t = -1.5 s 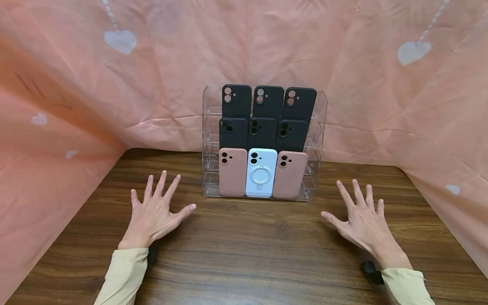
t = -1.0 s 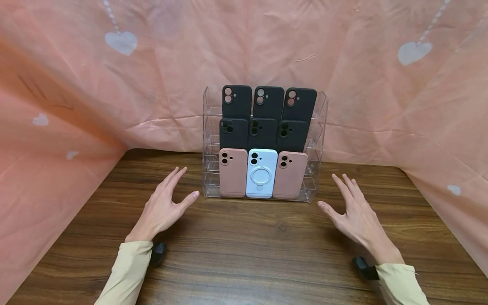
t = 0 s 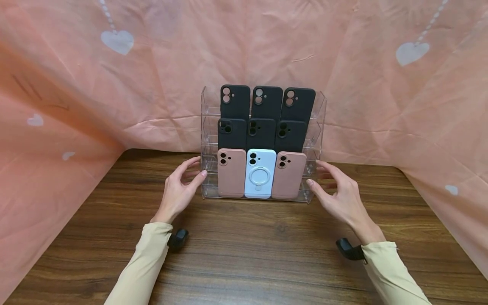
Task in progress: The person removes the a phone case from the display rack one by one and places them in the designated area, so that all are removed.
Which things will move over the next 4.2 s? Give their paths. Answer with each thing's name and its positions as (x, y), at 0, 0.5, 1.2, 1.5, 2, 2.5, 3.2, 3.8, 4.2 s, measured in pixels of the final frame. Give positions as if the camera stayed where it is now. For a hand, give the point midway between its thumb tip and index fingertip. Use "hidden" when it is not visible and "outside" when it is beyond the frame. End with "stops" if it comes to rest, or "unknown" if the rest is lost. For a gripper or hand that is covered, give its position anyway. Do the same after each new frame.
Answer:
pink phone case: (288, 175) (288, 175) (288, 175) (288, 177) (289, 176) (294, 167) (278, 184) (261, 201) (253, 208)
right hand: (318, 172) (311, 166) (306, 161) (307, 162) (308, 164) (318, 156) (301, 170) (283, 182) (271, 188)

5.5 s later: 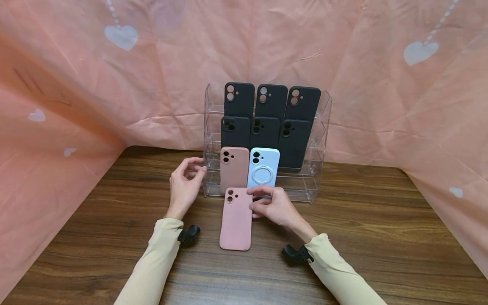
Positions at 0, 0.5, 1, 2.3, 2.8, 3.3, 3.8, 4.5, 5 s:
right hand: (253, 200) (247, 206) (246, 208) (261, 191) (275, 178) (280, 174) stops

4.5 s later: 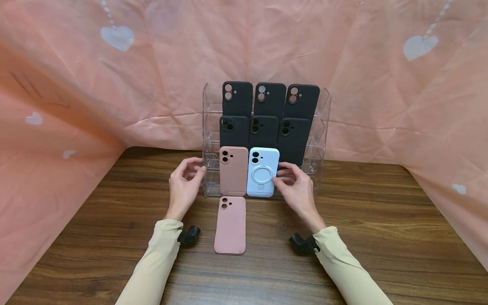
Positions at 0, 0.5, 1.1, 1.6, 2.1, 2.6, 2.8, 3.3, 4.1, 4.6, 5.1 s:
light blue phone case with ring: (263, 172) (262, 172) (262, 167) (268, 167) (272, 173) (272, 184) (271, 188) (268, 201) (268, 215) (265, 219) (263, 222)
right hand: (280, 171) (280, 172) (281, 167) (287, 165) (293, 170) (292, 181) (291, 185) (288, 195) (286, 207) (282, 210) (278, 215)

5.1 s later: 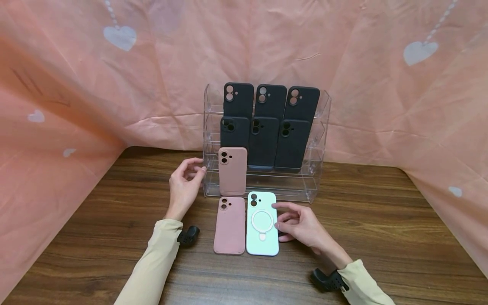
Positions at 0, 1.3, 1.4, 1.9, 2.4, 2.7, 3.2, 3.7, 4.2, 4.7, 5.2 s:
right hand: (278, 216) (273, 223) (273, 223) (275, 224) (277, 200) (273, 189) (264, 176) (255, 168) (249, 165) stops

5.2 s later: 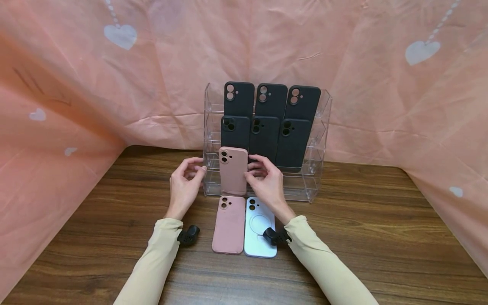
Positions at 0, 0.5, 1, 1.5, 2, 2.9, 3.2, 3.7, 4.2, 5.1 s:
pink phone case: (233, 171) (242, 164) (251, 164) (262, 173) (272, 184) (288, 210) (293, 218) (295, 224) (292, 227) (291, 228)
right hand: (252, 165) (261, 156) (271, 157) (283, 164) (294, 172) (307, 195) (310, 201) (310, 207) (305, 214) (301, 218)

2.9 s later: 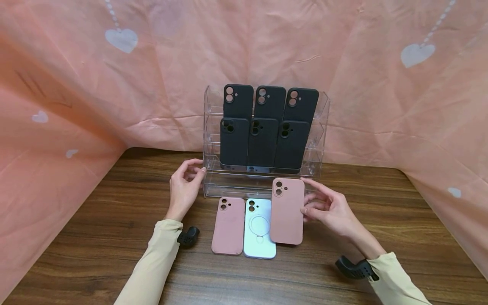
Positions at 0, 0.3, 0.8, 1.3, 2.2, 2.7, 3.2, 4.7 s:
pink phone case: (287, 211) (292, 218) (294, 224) (291, 228) stops
right hand: (306, 196) (309, 202) (309, 208) (304, 215) (300, 219) (301, 217) (312, 190) (309, 137)

